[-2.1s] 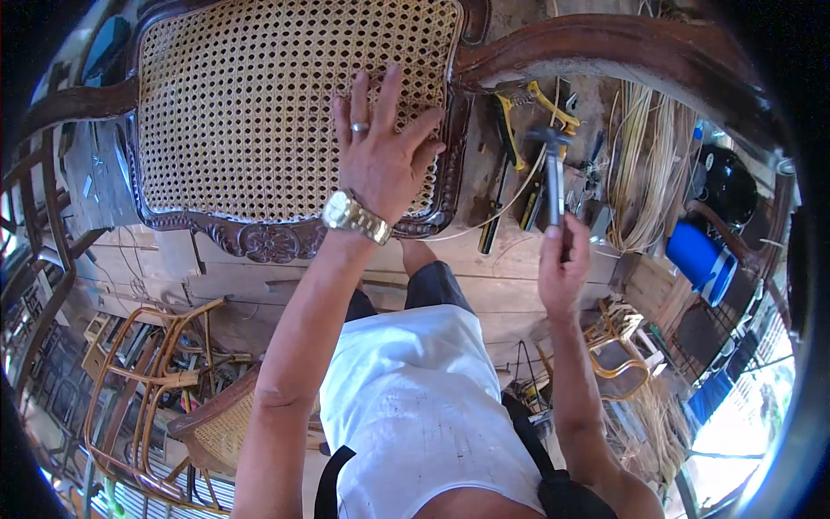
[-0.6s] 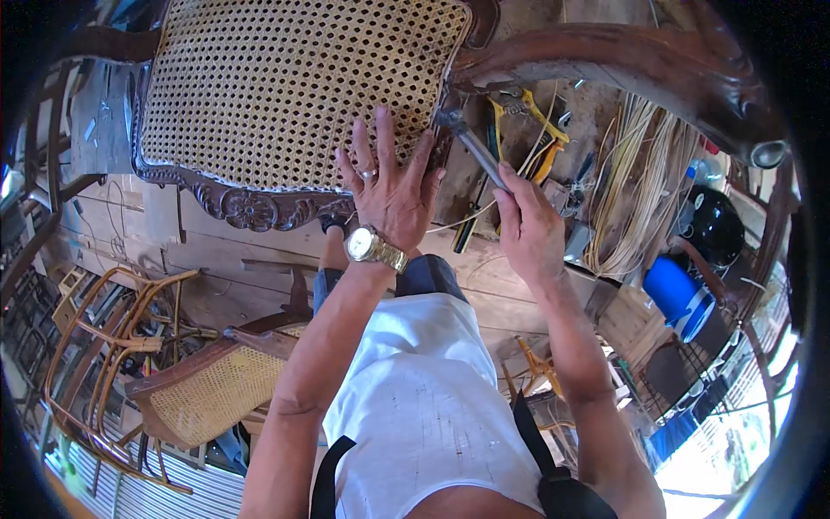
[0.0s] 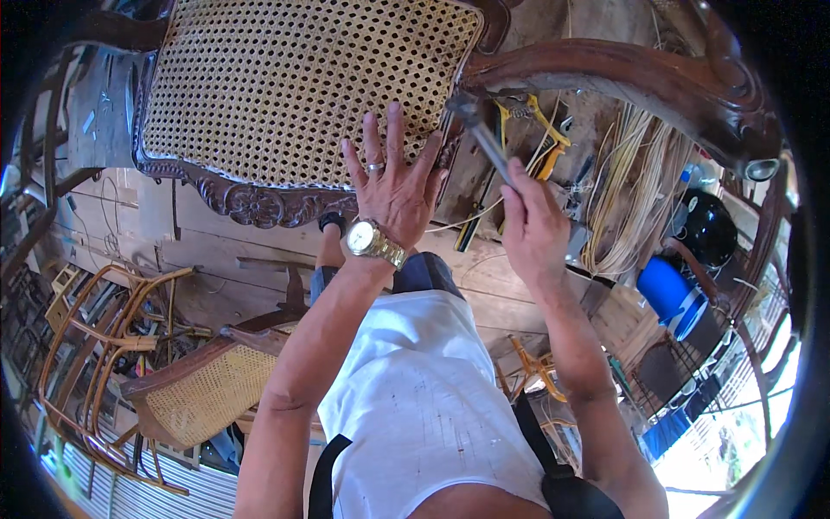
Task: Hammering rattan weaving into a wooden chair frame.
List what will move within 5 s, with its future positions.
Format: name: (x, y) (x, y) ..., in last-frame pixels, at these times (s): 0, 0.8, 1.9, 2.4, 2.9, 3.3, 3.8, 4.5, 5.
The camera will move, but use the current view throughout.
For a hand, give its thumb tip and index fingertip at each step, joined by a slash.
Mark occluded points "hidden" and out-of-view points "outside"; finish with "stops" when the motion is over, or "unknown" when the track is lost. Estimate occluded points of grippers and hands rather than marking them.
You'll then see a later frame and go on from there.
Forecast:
claw hammer with metal handle: (490, 145) (507, 189) (476, 152) (574, 205) (568, 208) (563, 203) (571, 208) (757, 216) hidden
left hand: (441, 173)/(437, 137) (440, 163)/(437, 132) (440, 181)/(434, 145) (450, 155)/(438, 117) (451, 169)/(431, 131) (451, 134)/(442, 92) (439, 146)/(432, 108) (195, 205)/(174, 171) (224, 190)/(212, 154)
right hand: (502, 191)/(506, 165) (512, 221)/(518, 210) (490, 181)/(496, 159) (562, 228)/(565, 222) (562, 223)/(565, 220) (554, 221)/(558, 218) (565, 228)/(570, 221) (729, 200)/(726, 188) unknown

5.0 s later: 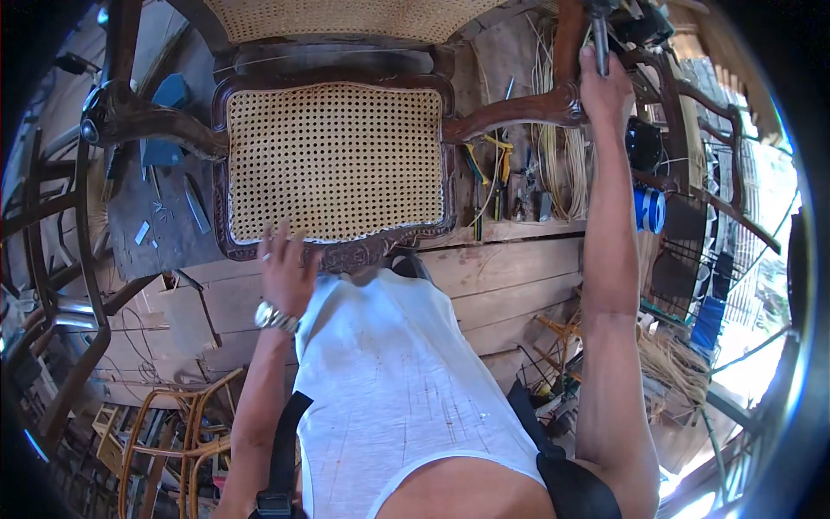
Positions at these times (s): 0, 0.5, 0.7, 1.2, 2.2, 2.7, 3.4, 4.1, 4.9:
claw hammer with metal handle: (600, 39) (598, 55) (596, 59) (594, 64) (597, 67) (601, 70) (608, 61) (612, 67) hidden
yellow and black screwdriver: (477, 217) (477, 217) (477, 217) (477, 217) (477, 217) (477, 217) (477, 217) (477, 217) (476, 191)
left hand: (313, 256)/(300, 230) (434, 136)/(424, 129) (428, 138)/(422, 126) (423, 135)/(413, 123) (437, 141)/(417, 121) (445, 194)/(445, 177) (451, 188)/(442, 168) (426, 189)/(443, 151) (493, 213)/(480, 199)
right hand: (582, 49)/(592, 51) (585, 53)/(595, 57) (582, 55)/(593, 47) (587, 47)/(598, 40) (588, 49)/(602, 52) (591, 58)/(609, 56) (588, 54)/(609, 61) (595, 56)/(618, 60) (573, 40)/(575, 39)

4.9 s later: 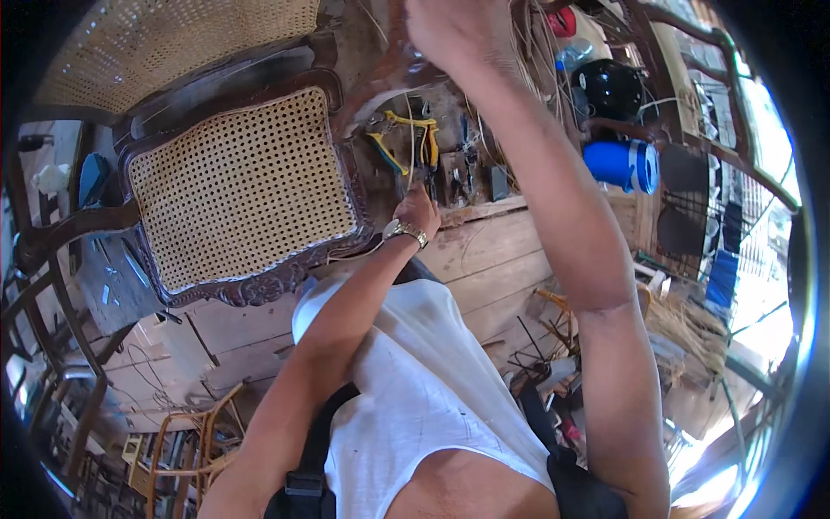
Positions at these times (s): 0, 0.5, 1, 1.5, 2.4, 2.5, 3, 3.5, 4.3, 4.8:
claw hammer with metal handle: hidden hidden hidden hidden outside outside (513, 29) (434, 162) (368, 160) (364, 169)
yellow and black screwdriver: (415, 179) (426, 193) (397, 211) (401, 218) (334, 242) (339, 231) (332, 178) (338, 169) stops
left hand: (438, 202)/(421, 188) (440, 211)/(416, 201) (408, 211)/(393, 208) (411, 238)/(383, 216) (362, 254)/(358, 245) (361, 240)/(361, 238) (337, 192)/(333, 196) (344, 185)/(329, 186) (342, 180)/(338, 193) (340, 182)/(340, 194)
right hand: outside outside outside outside outside outside (486, 93)/(483, 41) (432, 190)/(433, 179) (377, 180)/(375, 152) (381, 186)/(371, 161)

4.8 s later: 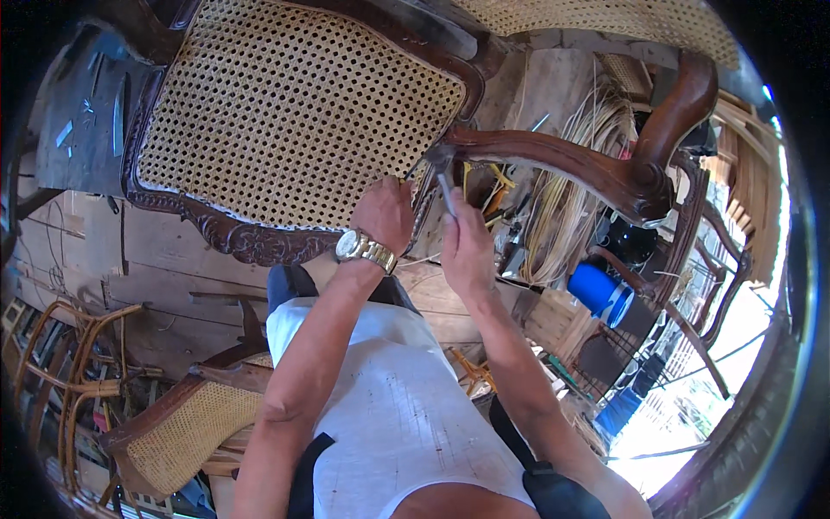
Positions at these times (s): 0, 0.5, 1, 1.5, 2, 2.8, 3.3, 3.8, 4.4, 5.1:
claw hammer with metal handle: (447, 192) (466, 198) (456, 193) (482, 221) (461, 210) (472, 229) (460, 213) (458, 206) (481, 250) (481, 259)
yellow and black screwdriver: (414, 169) (415, 177) (415, 178) (407, 192) (411, 191) (402, 216) (413, 199) (411, 201) (404, 231) (447, 203)
left hand: (410, 185)/(396, 194) (410, 191)/(396, 203) (407, 192)/(395, 203) (404, 201)/(393, 214) (409, 202)/(395, 212) (400, 224)/(389, 237) (414, 207)/(401, 219) (413, 208)/(399, 218) (408, 249)/(393, 250) (451, 184)/(421, 140)
right hand: (451, 218)/(460, 190) (464, 228)/(477, 197) (456, 219)/(465, 191) (480, 249)/(491, 222) (459, 235)/(466, 205) (471, 252)/(479, 226) (462, 239)/(470, 211) (461, 228)/(468, 200) (481, 269)/(490, 246) (480, 281)/(487, 263)

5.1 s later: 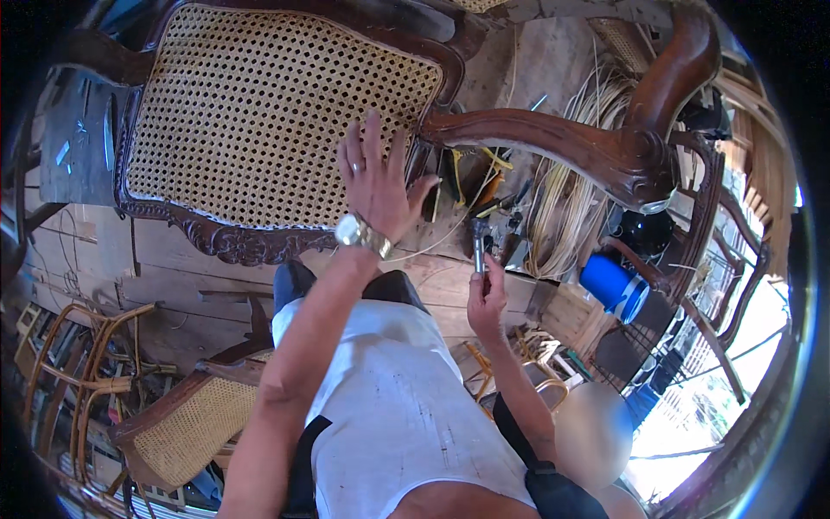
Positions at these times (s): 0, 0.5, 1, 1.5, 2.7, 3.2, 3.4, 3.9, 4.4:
claw hammer with metal handle: (479, 252) (480, 255) (471, 272) (456, 276) (503, 249) (469, 310) (441, 335) (425, 325) (313, 206)
left hand: (433, 173)/(398, 129) (412, 164)/(408, 123) (428, 176)/(428, 140) (385, 271)/(391, 239) (287, 260)/(261, 240) (212, 145)/(188, 110) (211, 139)/(194, 101) (180, 165)/(166, 134) (177, 119)/(163, 104)
right hand: (478, 275)/(485, 256) (478, 276)/(487, 256) (464, 296)/(479, 277) (451, 297)/(464, 278) (499, 271)/(508, 254) (454, 324)/(467, 313) (426, 350)/(440, 340) (415, 341)/(430, 329) (311, 236)/(321, 212)

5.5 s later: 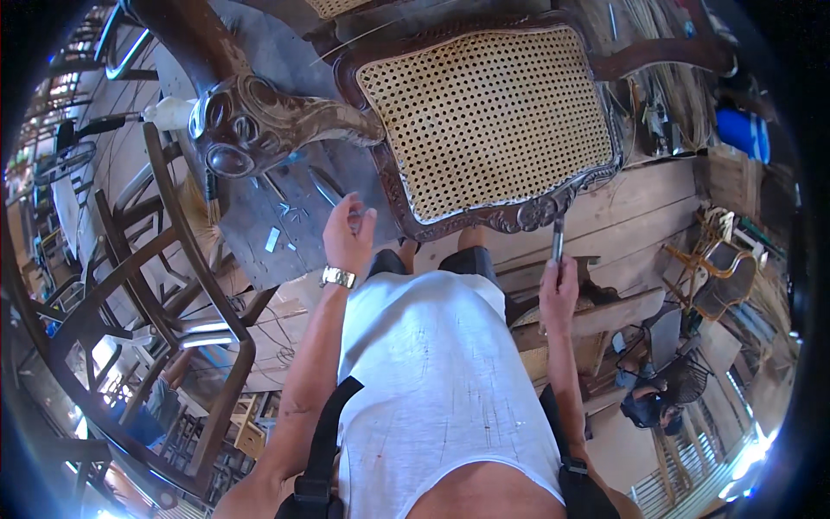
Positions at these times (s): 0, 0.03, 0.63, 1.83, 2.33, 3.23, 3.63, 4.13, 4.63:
claw hammer with metal handle: (558, 240) (559, 242) (536, 237) (564, 250) (559, 254) (542, 269) (546, 267) (538, 268) (525, 281)
left hand: (370, 211)/(353, 194) (372, 210)/(356, 193) (390, 187)/(373, 168) (390, 204)/(366, 186) (349, 211)/(331, 198) (350, 190)/(339, 170) (287, 204)/(273, 201) (307, 208)/(301, 199) (305, 209)/(300, 198)
right hand: (549, 260)/(549, 255) (551, 263)/(550, 259) (530, 253)/(533, 248) (558, 265)/(558, 260) (553, 269)/(556, 265) (536, 288)/(540, 283) (539, 284)/(540, 283) (532, 286)/(535, 284) (517, 297)/(525, 292)

